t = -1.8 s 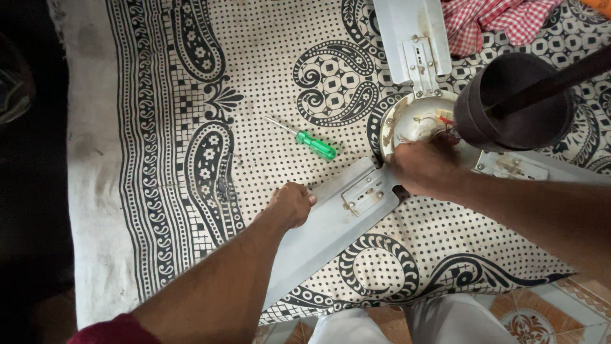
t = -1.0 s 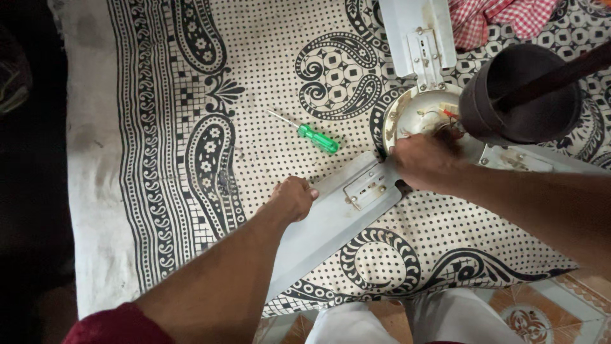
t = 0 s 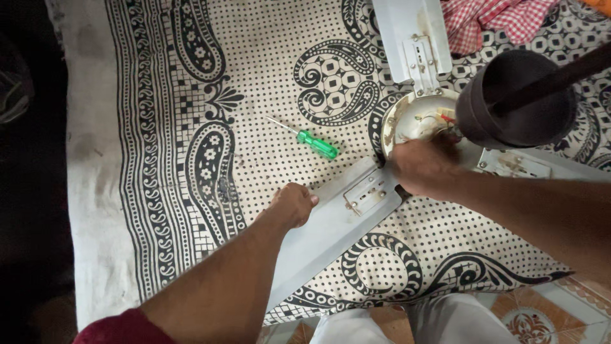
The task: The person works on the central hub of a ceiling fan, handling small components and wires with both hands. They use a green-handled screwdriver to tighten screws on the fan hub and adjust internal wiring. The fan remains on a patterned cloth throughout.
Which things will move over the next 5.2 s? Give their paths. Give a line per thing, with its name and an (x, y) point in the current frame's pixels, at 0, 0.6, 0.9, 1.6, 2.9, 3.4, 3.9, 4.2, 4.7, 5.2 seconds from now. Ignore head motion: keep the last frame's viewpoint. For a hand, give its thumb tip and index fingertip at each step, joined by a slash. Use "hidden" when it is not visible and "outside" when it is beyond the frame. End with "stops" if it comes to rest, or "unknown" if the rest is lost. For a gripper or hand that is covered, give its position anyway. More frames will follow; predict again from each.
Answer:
right hand: (384, 168)/(414, 183) (409, 173)/(408, 163) (418, 177)/(419, 167) (412, 166)/(408, 150) (382, 165)/(414, 165) (412, 174)/(413, 162) (394, 172)/(420, 175) (393, 174)/(405, 174) (407, 173)/(415, 166) (397, 167)/(409, 158)

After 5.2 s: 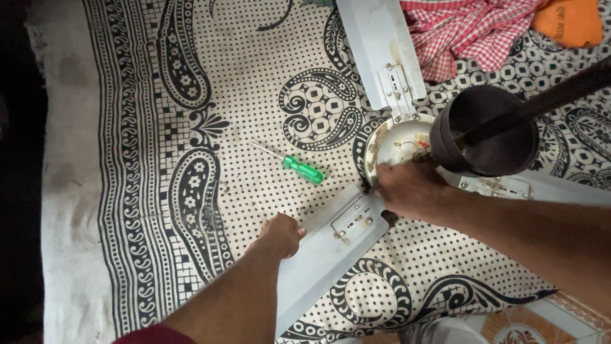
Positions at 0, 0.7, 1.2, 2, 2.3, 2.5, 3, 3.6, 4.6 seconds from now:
right hand: (382, 191)/(393, 181) (362, 187)/(396, 196) (386, 198)/(392, 192) (383, 189)/(392, 176) (391, 196)/(393, 191) (377, 177)/(386, 189) (391, 193)/(389, 182) (382, 193)/(397, 190) (368, 186)/(401, 196)

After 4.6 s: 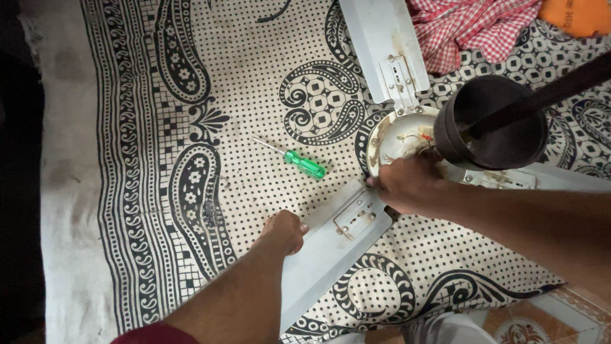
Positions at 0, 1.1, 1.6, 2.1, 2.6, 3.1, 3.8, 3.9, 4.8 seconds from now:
right hand: (368, 182)/(401, 192) (379, 191)/(396, 185) (379, 193)/(398, 192) (398, 195)/(402, 182) (396, 194)/(399, 185) (387, 187)/(396, 181) (385, 188)/(388, 188) (404, 192)/(404, 186) (392, 194)/(394, 187)

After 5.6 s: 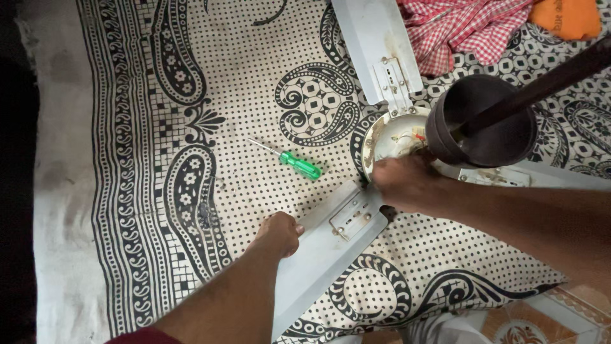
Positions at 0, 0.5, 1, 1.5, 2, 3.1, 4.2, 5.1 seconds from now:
right hand: (393, 188)/(392, 181) (351, 190)/(384, 197) (382, 179)/(381, 168) (381, 180)/(379, 174) (391, 182)/(398, 177) (392, 186)/(395, 182) (386, 192)/(391, 188) (379, 191)/(389, 187)

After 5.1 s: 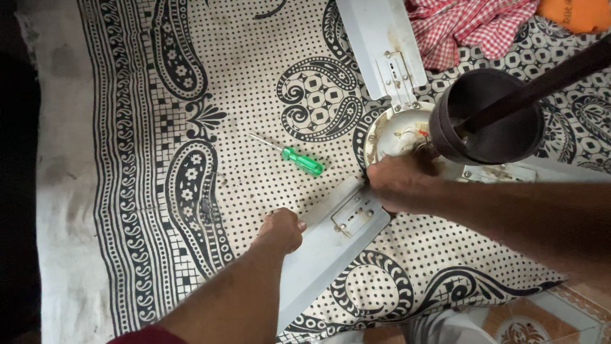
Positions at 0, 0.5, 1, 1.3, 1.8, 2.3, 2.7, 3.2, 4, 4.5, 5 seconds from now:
green-handled screwdriver: (293, 156) (293, 156) (293, 156) (293, 156) (293, 156) (288, 151) (294, 137) (347, 136) (425, 164) (447, 192) (437, 189)
left hand: (303, 224)/(296, 225) (303, 224)/(296, 226) (300, 226)/(288, 229) (263, 198)/(248, 172) (240, 236)/(246, 175) (238, 222)/(242, 172) (237, 218)/(241, 169) (297, 187)/(273, 141) (404, 180)/(396, 150) (330, 223)/(325, 193) (344, 225)/(333, 192)
right hand: (381, 188)/(390, 184) (361, 163)/(378, 168) (398, 192)/(382, 171) (361, 175)/(353, 161) (334, 193)/(315, 170) (309, 190)/(305, 178) (315, 142)/(320, 136) (361, 134)/(363, 129) (439, 175)/(442, 172) (460, 205)/(456, 194) (456, 200)/(443, 195)

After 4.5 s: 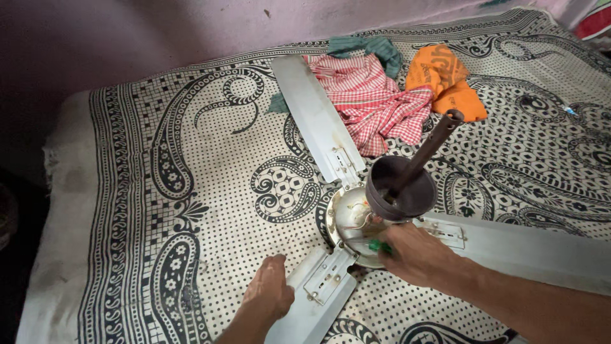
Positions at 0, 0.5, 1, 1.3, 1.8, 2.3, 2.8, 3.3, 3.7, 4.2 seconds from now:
green-handled screwdriver: (374, 246) (368, 245) (352, 243) (347, 245) (343, 246) (342, 244) (351, 241) (344, 244) (354, 244) (346, 241)
left hand: (284, 286)/(280, 260) (295, 286)/(286, 258) (288, 311)/(276, 294) (272, 309)/(264, 298) (267, 321)/(269, 297) (280, 303)/(268, 294) (274, 303)/(271, 292) (281, 301)/(270, 289) (280, 297)/(271, 288) (278, 304)/(270, 293)
right hand: (381, 254)/(379, 246) (380, 250)/(372, 248) (363, 246)/(369, 244) (350, 253)/(353, 259) (362, 249)/(366, 247) (347, 244)/(354, 251) (355, 259)/(361, 239) (361, 256)/(360, 251) (354, 241)/(354, 255) (368, 248)/(363, 240)

